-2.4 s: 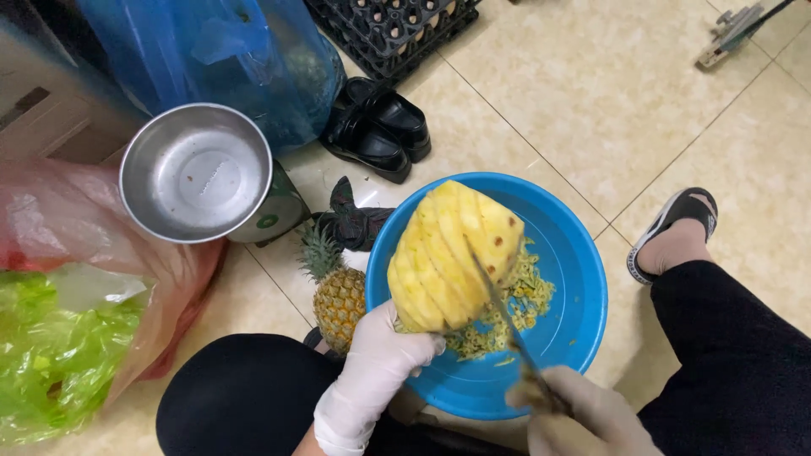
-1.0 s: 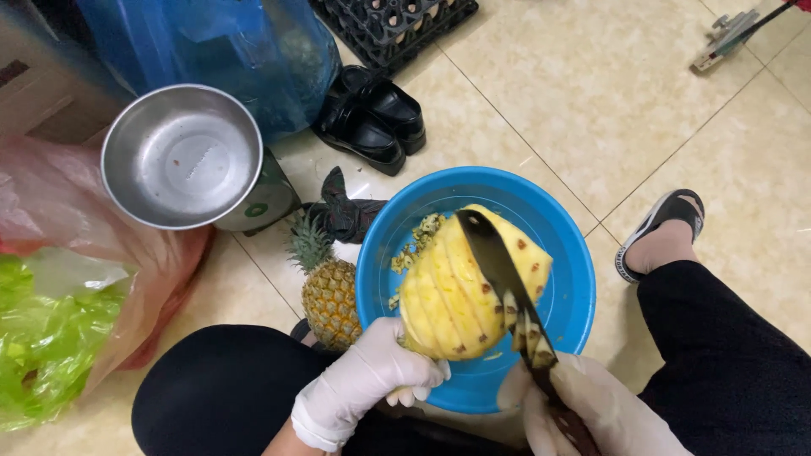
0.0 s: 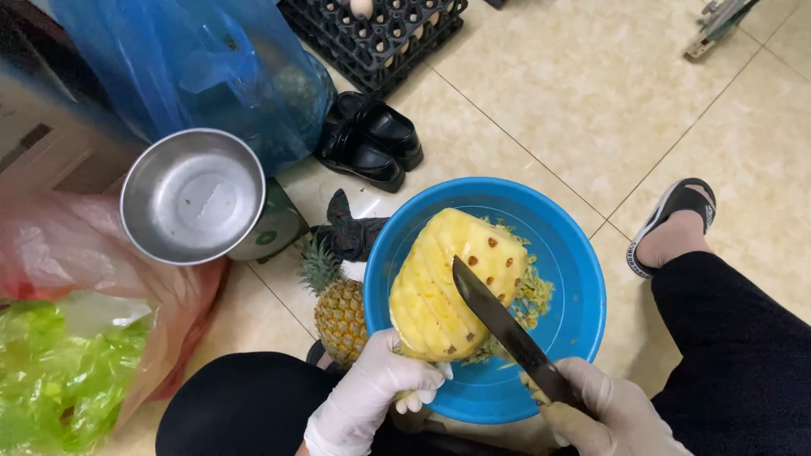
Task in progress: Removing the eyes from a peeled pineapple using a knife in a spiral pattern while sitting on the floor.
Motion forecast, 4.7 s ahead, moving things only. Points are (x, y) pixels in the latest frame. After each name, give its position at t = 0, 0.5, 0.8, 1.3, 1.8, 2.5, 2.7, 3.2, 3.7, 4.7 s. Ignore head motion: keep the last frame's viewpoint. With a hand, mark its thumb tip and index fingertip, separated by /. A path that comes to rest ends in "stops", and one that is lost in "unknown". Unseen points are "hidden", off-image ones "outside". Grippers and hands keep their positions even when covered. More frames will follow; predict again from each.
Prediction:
peeled yellow pineapple: (454, 285) (452, 287) (453, 289) (463, 293) (466, 302) (469, 309) (464, 306) (468, 302) (446, 288) (439, 303)
dark-bladed knife with wooden handle: (527, 353) (525, 360) (524, 360) (511, 335) (564, 350) (553, 351) (539, 337) (541, 315) (526, 354) (530, 384)
left hand: (435, 376)/(444, 371) (425, 381)/(437, 370) (428, 382)/(435, 374) (432, 380)/(433, 355) (439, 389)/(446, 387) (433, 395)/(441, 389) (429, 388)/(437, 382) (437, 383)/(440, 371) (432, 376)/(442, 361) (416, 391)/(426, 370)
right hand: (552, 415)/(541, 402) (552, 420)/(541, 399) (554, 422)/(538, 404) (531, 401)/(523, 396) (573, 367)/(547, 429) (561, 355)/(534, 408) (582, 361)/(552, 372) (584, 329)/(532, 388) (551, 414)/(547, 413) (561, 437)/(544, 417)

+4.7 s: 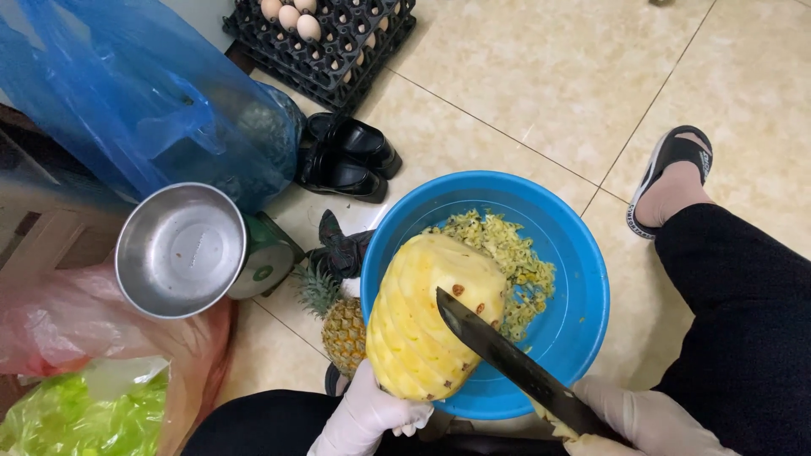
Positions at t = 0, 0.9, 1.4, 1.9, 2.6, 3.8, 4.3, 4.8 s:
peeled yellow pineapple: (432, 315) (448, 319) (450, 329) (455, 339) (417, 300) (389, 276) (420, 288) (537, 296)
dark-bladed knife with wooden handle: (539, 381) (574, 356) (571, 361) (568, 365) (575, 333) (688, 346) (635, 301) (569, 273)
left hand: (422, 410)/(430, 385) (437, 417)/(453, 350) (432, 427)/(454, 376) (437, 433)/(453, 401) (423, 387)/(439, 383) (409, 346)/(420, 347) (428, 368)/(441, 371) (509, 406)/(528, 421)
right hand: (576, 434)/(559, 413) (594, 399)/(579, 421) unknown

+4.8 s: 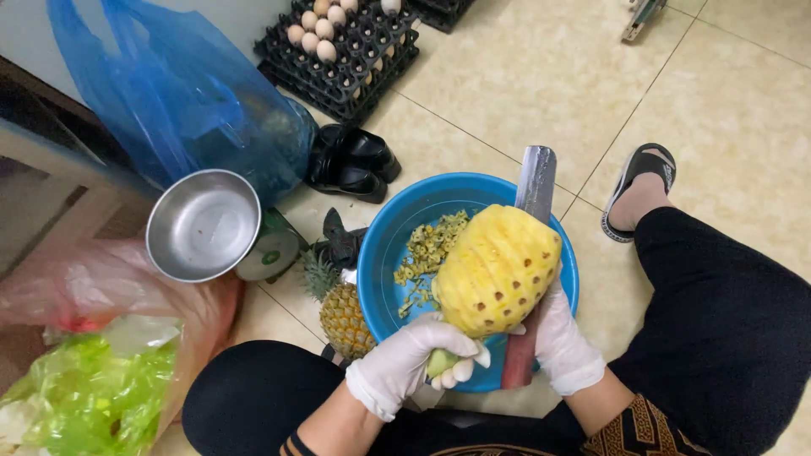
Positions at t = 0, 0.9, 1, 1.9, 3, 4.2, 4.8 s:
peeled yellow pineapple: (497, 269) (469, 206) (430, 213) (324, 207) (334, 211) (353, 215) (349, 218)
dark-bladed knife with wooden handle: (530, 260) (578, 151) (604, 171) (446, 324) (450, 317) (428, 296) (440, 312)
left hand: (466, 343)/(483, 358) (448, 317)/(458, 294) (422, 316)/(423, 300) (343, 287)/(340, 277) (354, 291)/(351, 277) (359, 304)/(360, 296) (348, 313)/(357, 295)
right hand: (551, 247)/(516, 271) (579, 177)/(562, 198) (613, 216)/(557, 206) (448, 337)/(442, 353) (448, 349)/(454, 341) (424, 324)/(427, 319) (464, 328)/(431, 373)

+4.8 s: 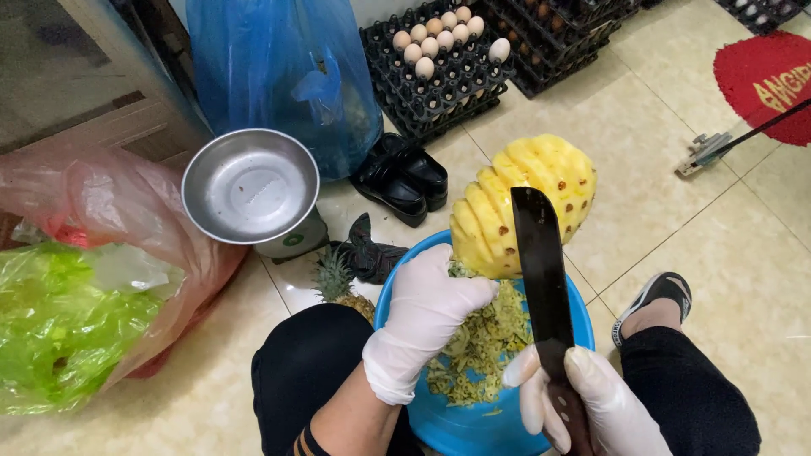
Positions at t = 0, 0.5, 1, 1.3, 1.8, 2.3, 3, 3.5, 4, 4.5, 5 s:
peeled yellow pineapple: (522, 205) (524, 210) (524, 214) (521, 211) (492, 184) (505, 201) (504, 203) (510, 209) (515, 216) (515, 217) (510, 212)
dark-bladed knife with wooden handle: (551, 323) (546, 320) (538, 305) (591, 316) (579, 347) (524, 348) (514, 323) (543, 345) (544, 342) (537, 322) (581, 333)
left hand: (484, 291)/(489, 277) (482, 297)/(486, 284) (489, 297)/(487, 280) (491, 294)/(485, 284) (478, 268)/(468, 242) (493, 274)/(496, 267) (496, 284)/(498, 279) (499, 287)/(498, 289) (493, 291)/(495, 289) (489, 297)/(495, 290) (490, 293)/(490, 282)
right hand: (582, 346)/(514, 376) (570, 341)/(509, 372) (553, 319)/(504, 354) (610, 347)/(534, 362) (597, 369)/(535, 383) (516, 380)/(523, 377) (502, 342)/(496, 348) (542, 386)/(509, 384) (566, 362)/(509, 389) (553, 341)/(507, 362) (585, 361)/(535, 365)

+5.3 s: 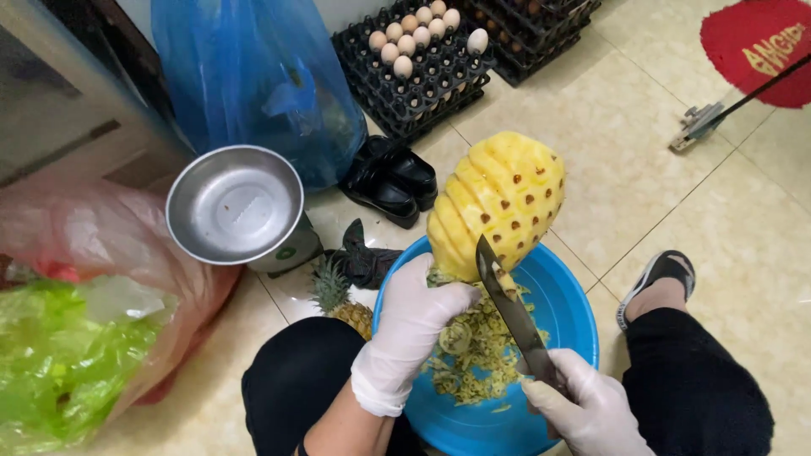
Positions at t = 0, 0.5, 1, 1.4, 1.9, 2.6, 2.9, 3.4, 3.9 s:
peeled yellow pineapple: (497, 206) (505, 204) (510, 209) (500, 199) (520, 219) (513, 223) (511, 221) (513, 222) (532, 242)
dark-bladed knife with wooden handle: (530, 342) (529, 357) (531, 357) (514, 342) (531, 325) (551, 332) (554, 331) (553, 331) (555, 303)
left hand: (469, 293)/(471, 279) (470, 298)/(468, 268) (468, 299)/(465, 283) (459, 292)/(450, 269) (479, 303)/(466, 280) (468, 313)/(471, 290) (467, 311)/(470, 285) (467, 312)/(471, 287) (477, 323)/(472, 306)
right hand: (529, 386)/(525, 371) (528, 399)/(529, 380) (529, 403)/(524, 389) (514, 390)/(504, 376) (527, 352)/(507, 351) (580, 360)/(514, 392) (585, 362)/(523, 393) (577, 367)/(522, 396) (575, 323)/(512, 357)

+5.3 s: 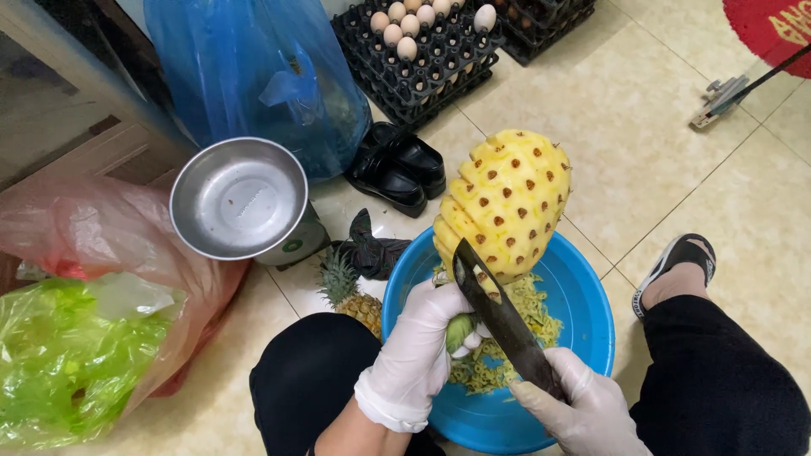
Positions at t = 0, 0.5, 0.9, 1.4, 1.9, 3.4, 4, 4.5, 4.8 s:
peeled yellow pineapple: (503, 205) (502, 207) (498, 206) (489, 209) (496, 212) (499, 212) (467, 197) (487, 206) (495, 210)
dark-bladed knife with wooden handle: (523, 351) (522, 348) (515, 336) (559, 338) (554, 331) (561, 324) (585, 341) (526, 352) (520, 335)
left hand: (478, 286)/(486, 287) (486, 288)/(493, 293) (491, 294)/(497, 293) (481, 290)/(484, 289) (479, 296)/(488, 306) (488, 307)/(492, 284) (471, 282)/(472, 273) (463, 281)/(486, 292) (475, 289)/(491, 304)
right hand: (519, 389)/(527, 371) (516, 388)/(523, 362) (513, 379)/(515, 371) (567, 370)/(531, 404) (583, 367)/(537, 383) (563, 369)/(525, 376) (590, 372)/(544, 385) (521, 389)/(527, 375) (514, 368)/(519, 371)

